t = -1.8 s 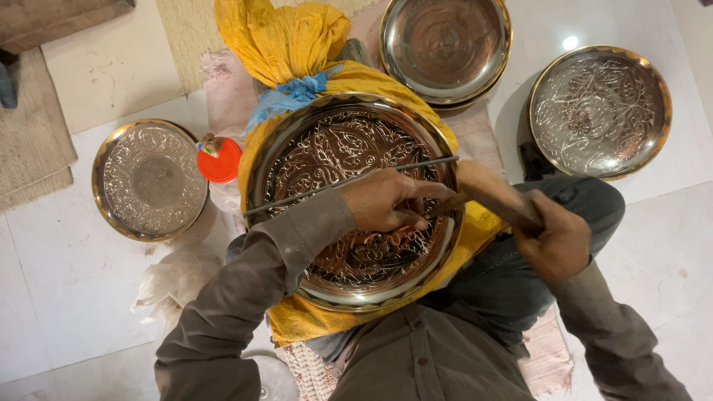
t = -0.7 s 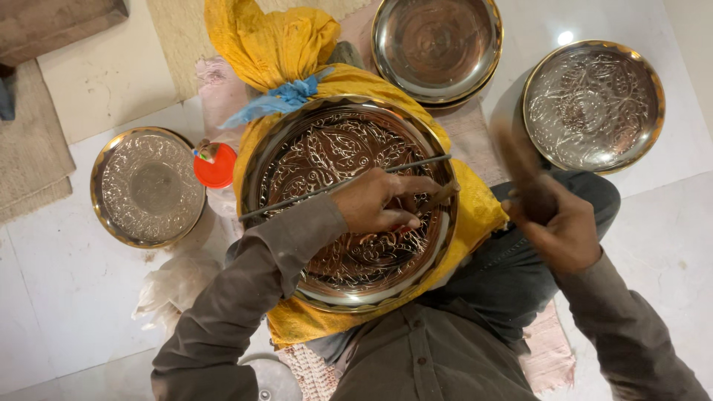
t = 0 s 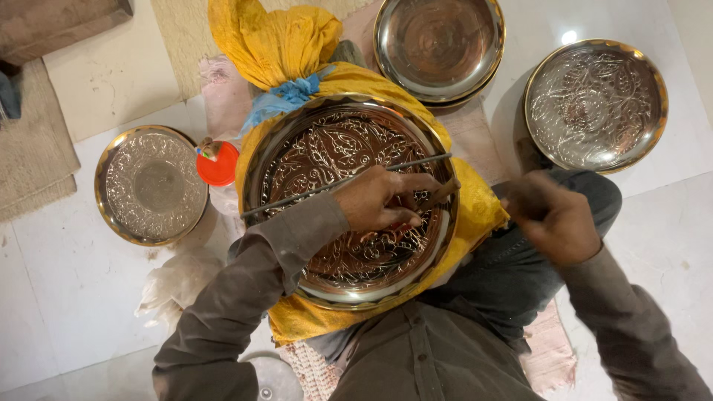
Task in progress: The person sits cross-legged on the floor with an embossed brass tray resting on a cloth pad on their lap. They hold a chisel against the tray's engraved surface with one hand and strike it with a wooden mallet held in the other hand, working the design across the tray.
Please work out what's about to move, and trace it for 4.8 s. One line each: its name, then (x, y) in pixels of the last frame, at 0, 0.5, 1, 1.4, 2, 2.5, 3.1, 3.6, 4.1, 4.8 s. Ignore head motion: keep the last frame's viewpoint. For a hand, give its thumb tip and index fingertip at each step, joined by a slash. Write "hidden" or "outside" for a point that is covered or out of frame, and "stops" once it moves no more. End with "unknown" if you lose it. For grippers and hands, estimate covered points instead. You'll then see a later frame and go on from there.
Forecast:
wooden mallet: (524, 187) (523, 173) (549, 148) (493, 181) (561, 149) (506, 163) (423, 135) (381, 132) (385, 149) (403, 66)
engraving chisel: (437, 198) (436, 197) (435, 198) (434, 199) (436, 199) (396, 180) (371, 190) (369, 189) (375, 190) (381, 185)
left hand: (418, 224)/(436, 190) (419, 225)/(436, 190) (419, 226)/(438, 190) (420, 225)/(439, 189) (420, 225)/(439, 189) (403, 215)/(405, 170) (382, 215)/(372, 177) (383, 213)/(370, 181) (386, 214)/(373, 178) (388, 215)/(374, 176)
right hand: (509, 208)/(511, 193) (502, 207)/(506, 200) (504, 204)/(509, 196) (510, 209)/(513, 185) (510, 202)/(515, 192) (504, 217)/(522, 179) (467, 170)/(477, 144) (441, 151)/(442, 128) (452, 152)/(429, 123) (425, 151)/(424, 134)

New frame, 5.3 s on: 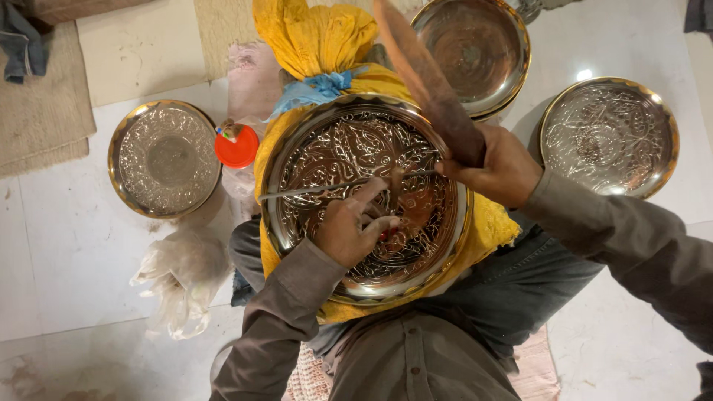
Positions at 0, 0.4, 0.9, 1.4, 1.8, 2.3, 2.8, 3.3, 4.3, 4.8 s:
wooden mallet: (431, 85) (407, 141) (417, 132) (441, 136) (419, 161) (428, 161) (442, 168) (445, 153) (404, 157) (405, 159)
engraving chisel: (396, 192) (399, 192) (400, 195) (403, 195) (407, 198) (410, 199) (410, 199) (400, 193) stops
left hand: (395, 223)/(388, 182) (395, 223)/(391, 182) (396, 226)/(400, 184) (398, 227)/(402, 186) (399, 226)/(407, 185) (399, 226)/(411, 185) (400, 224)/(411, 181) (401, 223)/(402, 180) (403, 221)/(394, 181) (402, 222)/(395, 182)
right hand: (442, 167)/(435, 141) (464, 178)/(462, 157) (457, 177)/(466, 157) (457, 184)/(467, 171) (471, 193)/(468, 173) (472, 200)/(476, 182) (487, 209)/(492, 185) (481, 204)/(489, 177) (473, 176)/(462, 148) (473, 177)/(469, 166)

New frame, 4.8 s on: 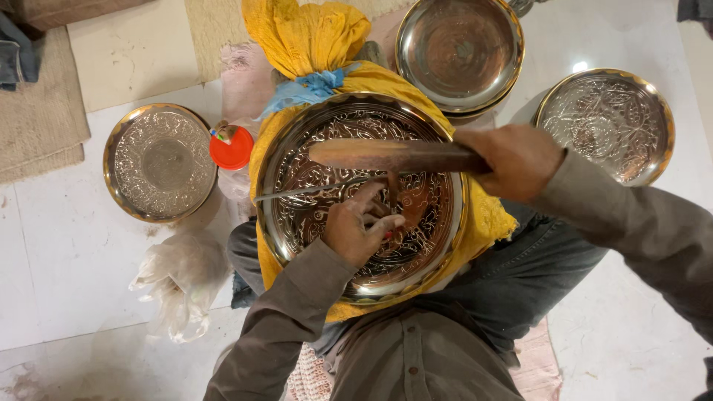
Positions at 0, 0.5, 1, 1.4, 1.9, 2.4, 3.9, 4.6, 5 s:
wooden mallet: (401, 156) (410, 154) (424, 113) (418, 157) (419, 160) (423, 150) (437, 143) (443, 145) (442, 155)
right hand: (469, 172)/(465, 161) (481, 176)/(469, 155) (457, 173)/(449, 134) (479, 182)/(478, 164) (482, 184)/(480, 169) (479, 186)/(481, 165) (484, 189)/(493, 175) (484, 189)/(494, 169) (496, 196)/(495, 170)

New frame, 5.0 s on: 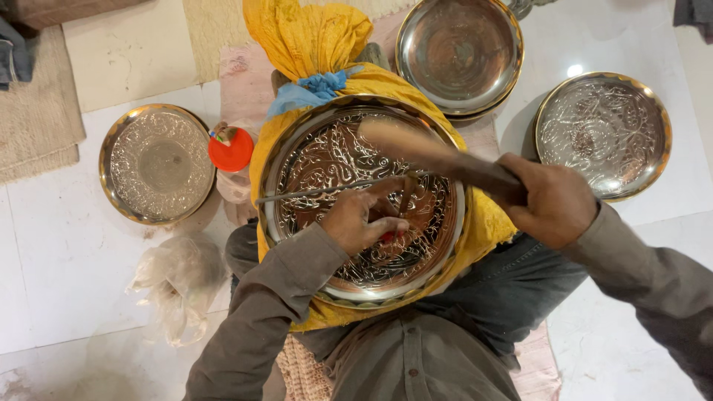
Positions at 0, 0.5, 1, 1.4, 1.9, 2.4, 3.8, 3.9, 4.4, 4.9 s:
wooden mallet: (442, 158) (444, 159) (444, 156) (444, 171) (442, 170) (442, 172) (446, 174) (464, 153) (528, 192) (555, 176)
engraving chisel: (405, 196) (407, 196) (407, 197) (408, 199) (408, 199) (408, 200) (409, 198) (401, 184) (441, 220) (440, 216)
left hand: (406, 225)/(406, 181) (404, 228)/(409, 181) (404, 228)/(411, 182) (404, 227)/(411, 181) (403, 228)/(408, 183) (405, 228)/(411, 183) (404, 226)/(411, 179) (401, 220)/(412, 172) (416, 242)/(441, 214) (416, 242)/(437, 207)
right hand: (496, 199)/(496, 173) (498, 200)/(494, 173) (489, 201)/(498, 179) (498, 208)/(498, 186) (497, 209)/(496, 188) (497, 208)/(496, 187) (501, 208)/(499, 183) (489, 207)/(509, 194) (489, 248)/(503, 234) (502, 235)/(510, 228)

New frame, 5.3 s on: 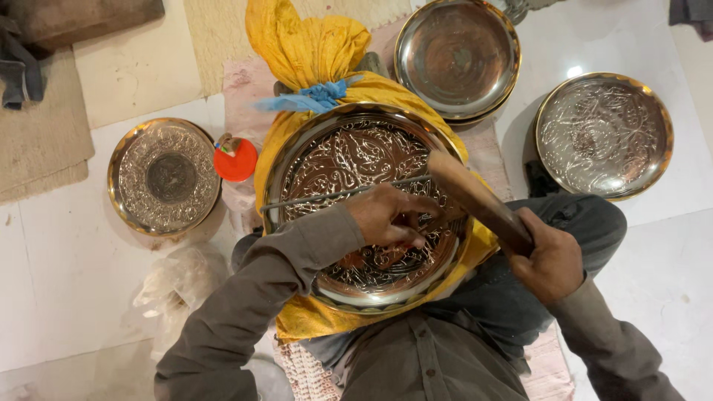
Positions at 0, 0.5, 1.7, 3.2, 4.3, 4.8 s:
wooden mallet: (481, 203) (488, 199) (487, 165) (437, 167) (466, 163) (462, 184)
engraving chisel: (440, 221) (442, 221) (411, 197) (413, 200) (420, 203) (420, 206)
left hand: (420, 244)/(441, 212) (418, 240)/(444, 213) (409, 227)/(406, 181) (408, 227)/(415, 181) (409, 230)/(421, 188) (410, 231)/(424, 188)
right hand: (503, 245)/(507, 227) (498, 240)/(510, 227) (494, 222)/(504, 195) (485, 207)/(487, 186) (493, 216)/(506, 203) (510, 224)/(511, 202)

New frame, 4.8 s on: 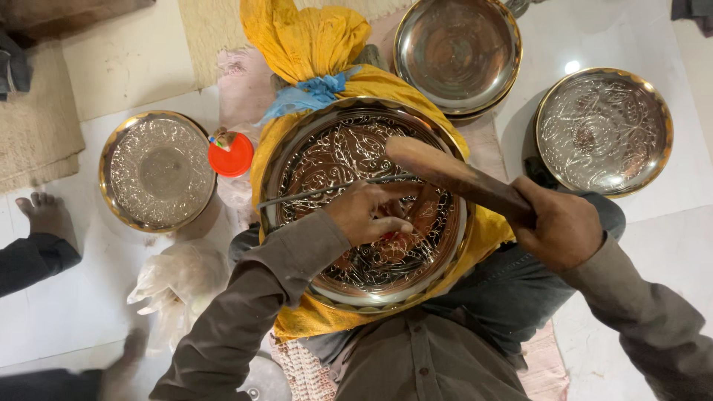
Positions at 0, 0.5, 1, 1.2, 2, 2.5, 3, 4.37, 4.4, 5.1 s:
wooden mallet: (461, 180) (461, 144) (426, 130) (454, 100) (458, 129) (440, 169) (502, 107) (364, 148) (364, 154) (348, 178)
engraving chisel: (419, 203) (392, 194) (393, 192) (394, 192) (399, 193) (401, 197) (397, 194) (351, 212) stops
left hand: (409, 228)/(423, 184) (395, 223)/(395, 174) (393, 222)/(387, 178) (399, 219)/(389, 176) (399, 222)/(399, 177) (397, 223)/(402, 180) (398, 223)/(401, 176) (373, 231)/(353, 208) stops
right hand: (508, 221)/(510, 199) (488, 197)/(505, 180) (471, 179)/(469, 153) (463, 172)/(463, 156) (478, 186)/(479, 157) (500, 198)/(500, 181) (494, 190)/(503, 174) (432, 165)/(423, 135) (434, 164)/(421, 135) (421, 166)/(388, 145)

